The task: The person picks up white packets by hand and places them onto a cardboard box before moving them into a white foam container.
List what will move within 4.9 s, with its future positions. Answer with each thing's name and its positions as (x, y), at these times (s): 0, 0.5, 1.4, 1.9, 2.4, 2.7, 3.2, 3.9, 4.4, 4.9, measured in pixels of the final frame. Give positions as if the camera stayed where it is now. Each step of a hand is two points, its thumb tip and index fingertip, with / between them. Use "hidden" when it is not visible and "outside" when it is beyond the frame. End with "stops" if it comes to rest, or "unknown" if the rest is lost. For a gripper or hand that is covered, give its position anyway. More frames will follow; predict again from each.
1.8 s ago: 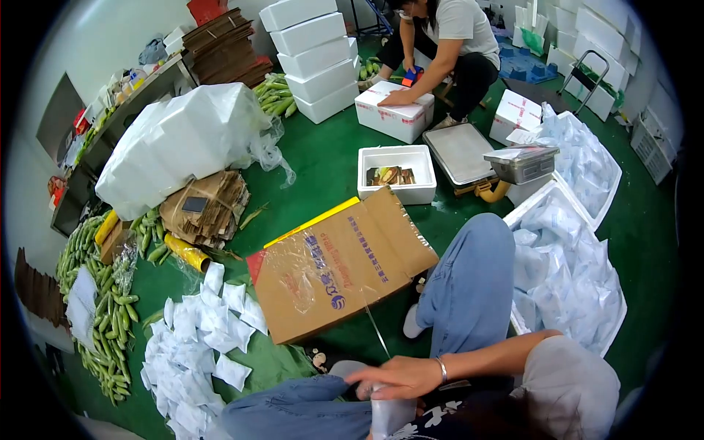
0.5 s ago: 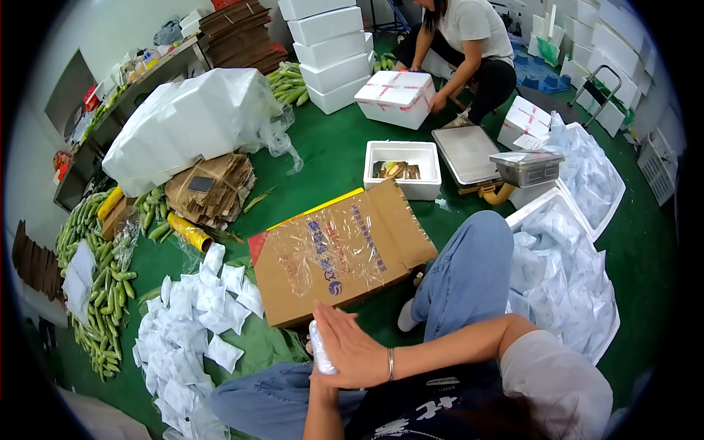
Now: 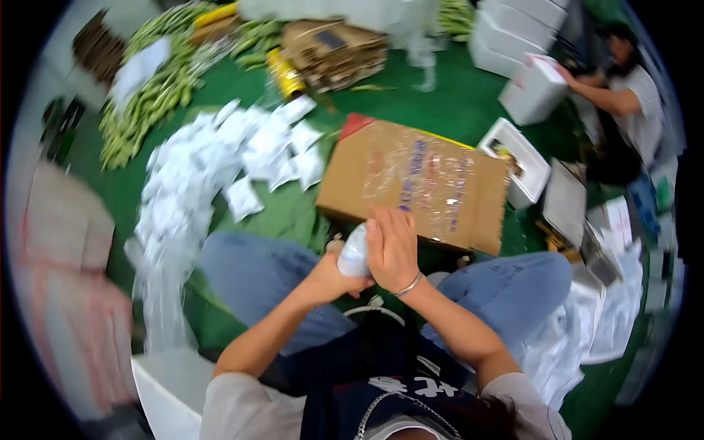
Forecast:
white packet: (355, 253) (120, 388) hidden hidden hidden hidden hidden hidden hidden hidden
white packet: (259, 163) (259, 163) (265, 158) (432, 141) (399, 169) (413, 165) (428, 188) (423, 195) (397, 213) (380, 225)
clear cling film: (418, 181) (418, 181) (400, 157) (404, 163) (423, 152) (425, 147) (443, 156) (441, 152) (440, 157) (465, 167)
left hand: (370, 281)/(370, 261) (141, 390)/(133, 393) (265, 150)/(266, 156) (375, 184)/(357, 166) (393, 148)/(396, 154) (393, 176)/(425, 155) (411, 196)/(424, 172) (423, 196)/(419, 176) (420, 190)/(417, 211) (392, 208)/(391, 239)
right hand: (362, 231)/(369, 213) (284, 256)/(276, 244) (375, 191)/(376, 190) (419, 158)/(452, 127) (401, 195)/(415, 156) (410, 185)/(421, 155) (470, 155)/(470, 155) (423, 202)/(418, 203) (402, 176)/(395, 173) (411, 185)/(401, 196)

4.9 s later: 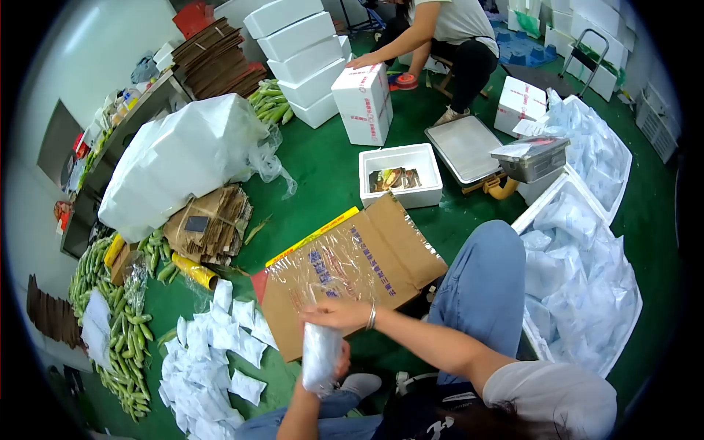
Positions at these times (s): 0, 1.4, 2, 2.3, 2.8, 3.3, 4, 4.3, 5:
white packet: (246, 387) (246, 387) (243, 384) (247, 384) (282, 304) (307, 267) (317, 283) (319, 277) (331, 332)
clear cling film: (326, 275) (280, 334) (307, 288) (299, 282) (308, 277) (312, 283) (327, 259) (322, 255) (346, 277)
right hand: (306, 322)/(311, 330) (275, 433)/(267, 430) (331, 335)/(334, 333) (323, 334)/(327, 331) (276, 334)/(283, 288) (328, 286)/(309, 252) (326, 298)/(304, 283) (352, 297)/(355, 278) (350, 339)/(340, 309)

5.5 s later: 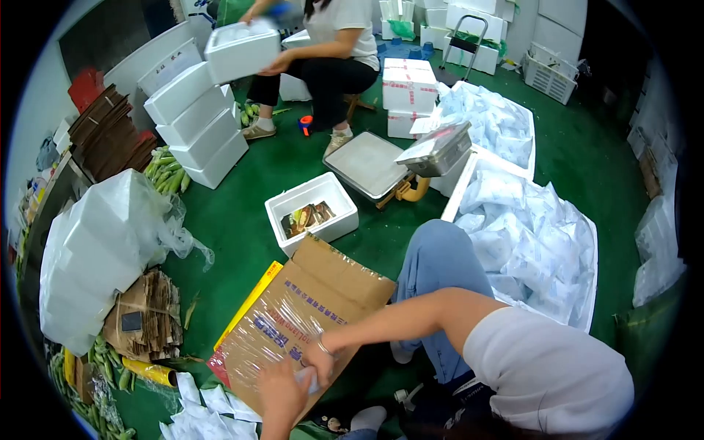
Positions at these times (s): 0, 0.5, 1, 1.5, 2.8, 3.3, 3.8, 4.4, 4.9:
white packet: (308, 379) (315, 369) (325, 383) (338, 399) outside hidden hidden hidden hidden
white packet: (219, 422) (219, 422) (219, 422) (219, 422) (219, 422) (219, 422) (226, 438) (207, 438) (253, 339)
clear cling film: (280, 335) (277, 328) (284, 332) (299, 343) (275, 385) (260, 369) (257, 362) (246, 367) (274, 351)
left hand: (312, 377)/(291, 365) (300, 356)/(295, 356) (370, 387)/(370, 380) (333, 404)/(315, 390) outside unknown
right hand: (326, 387)/(320, 373) (276, 359)/(286, 361) (293, 375)/(288, 369) (308, 351)/(308, 355) outside (278, 377)/(277, 377) (292, 377)/(291, 376) (267, 436)/(243, 400) (288, 348)/(251, 318)

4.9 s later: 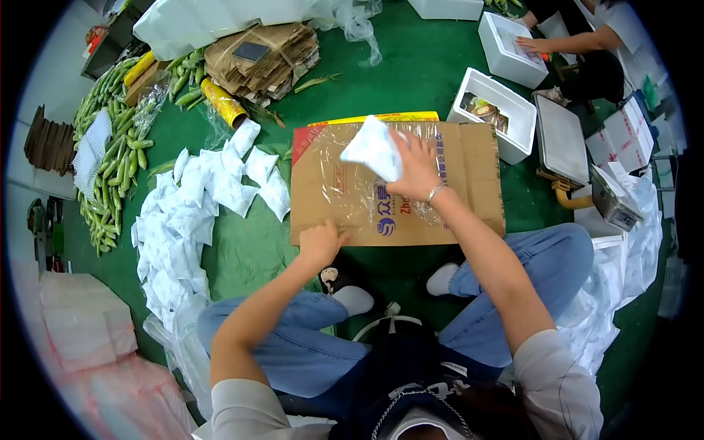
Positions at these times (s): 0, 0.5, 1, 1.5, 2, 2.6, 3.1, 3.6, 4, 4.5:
white packet: (374, 150) (379, 183) (387, 176) (375, 236) (400, 201) (405, 288) (361, 363) (299, 303) (303, 368) outside
clear cling film: (374, 176) (378, 157) (380, 149) (378, 171) (370, 157) (372, 181) (373, 177) (375, 192) stops
left hand: (348, 235)/(327, 231) (374, 192)/(373, 165) (368, 196)/(381, 160) (392, 198)/(389, 203) (397, 207)/(382, 176) (418, 255)/(403, 277) (392, 341)/(398, 344) (285, 299)/(273, 291) (301, 333)/(323, 318) outside
right hand: (393, 186)/(394, 132) (389, 205)/(371, 156) (449, 184)/(448, 176) (410, 251)/(406, 216) (384, 203)/(384, 201) (379, 207)/(369, 202) (377, 220)/(379, 202) (308, 286)/(319, 255) (266, 371)/(277, 370) (221, 437)/(205, 434)

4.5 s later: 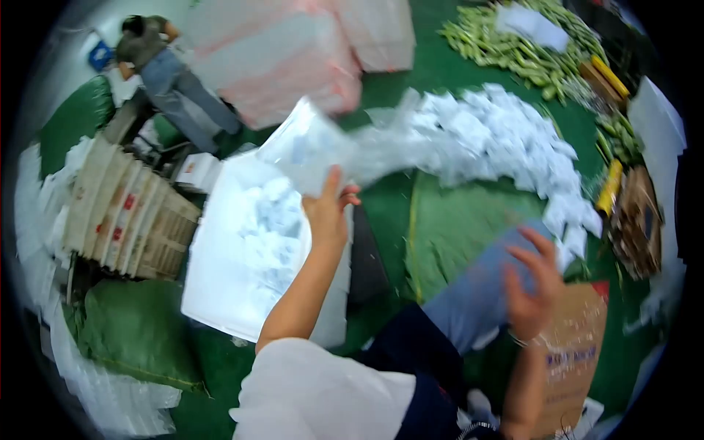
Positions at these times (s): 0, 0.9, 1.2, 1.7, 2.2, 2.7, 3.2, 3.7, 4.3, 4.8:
white packet: (564, 255) (561, 259) (557, 257) (617, 342) (578, 346) (567, 350) (573, 337) (577, 352) (559, 358) (560, 357)
clear cling film: (572, 346) (586, 338) (583, 342) (605, 365) (578, 351) (596, 350) (597, 345) (595, 346) (590, 351) (589, 351)
left hand: (334, 169)/(330, 167) (565, 260)/(555, 234) (557, 270)/(551, 242) (609, 339)/(628, 326) (549, 327)/(540, 329) (598, 324)/(590, 323) (588, 304)/(583, 310) (576, 336)/(594, 344) (579, 359)/(570, 351) (578, 357)/(587, 351)
right hand: (512, 270)/(516, 251) (573, 351)/(574, 349) (562, 345)/(563, 343) (613, 333)/(618, 329) (558, 365)/(589, 358) (553, 372)/(577, 355) (555, 354)/(583, 348) (571, 355)/(579, 368) (577, 371)/(579, 370) (548, 377)/(557, 371)

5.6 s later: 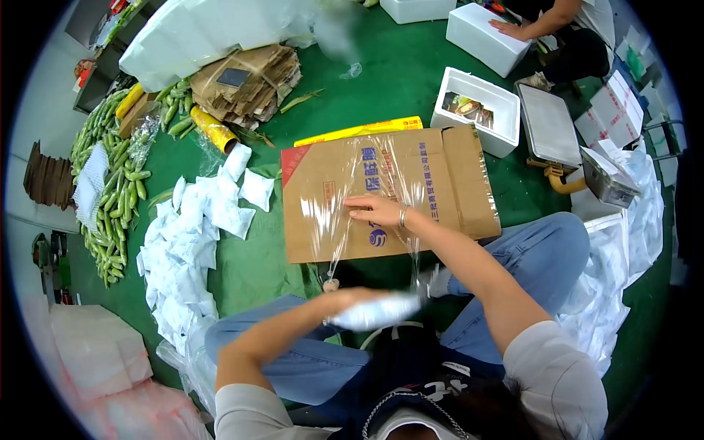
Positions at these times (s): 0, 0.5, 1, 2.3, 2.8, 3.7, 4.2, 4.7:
white packet: (374, 312) (333, 272) (247, 372) hidden hidden hidden hidden hidden
white packet: hidden hidden hidden (180, 290) (214, 237) (353, 200) (359, 204) (367, 192)
clear cling film: (363, 192) (360, 192) (360, 192) (326, 199) (317, 202) (355, 184) (355, 179) (356, 164)
left hand: (388, 301)/(390, 307) (285, 267)/(315, 257) (238, 339)/(259, 339) (194, 293)/(168, 297) (220, 261)/(205, 226) (291, 220)/(296, 232) (315, 244)/(314, 255) (349, 214)/(359, 181)
right hand: (351, 218)/(343, 203) (353, 207)/(332, 234) (259, 400)/(228, 389) (334, 229)/(335, 228) (299, 266)/(303, 221) (360, 224)/(352, 177) (378, 224)/(360, 176) (364, 210)/(384, 162)

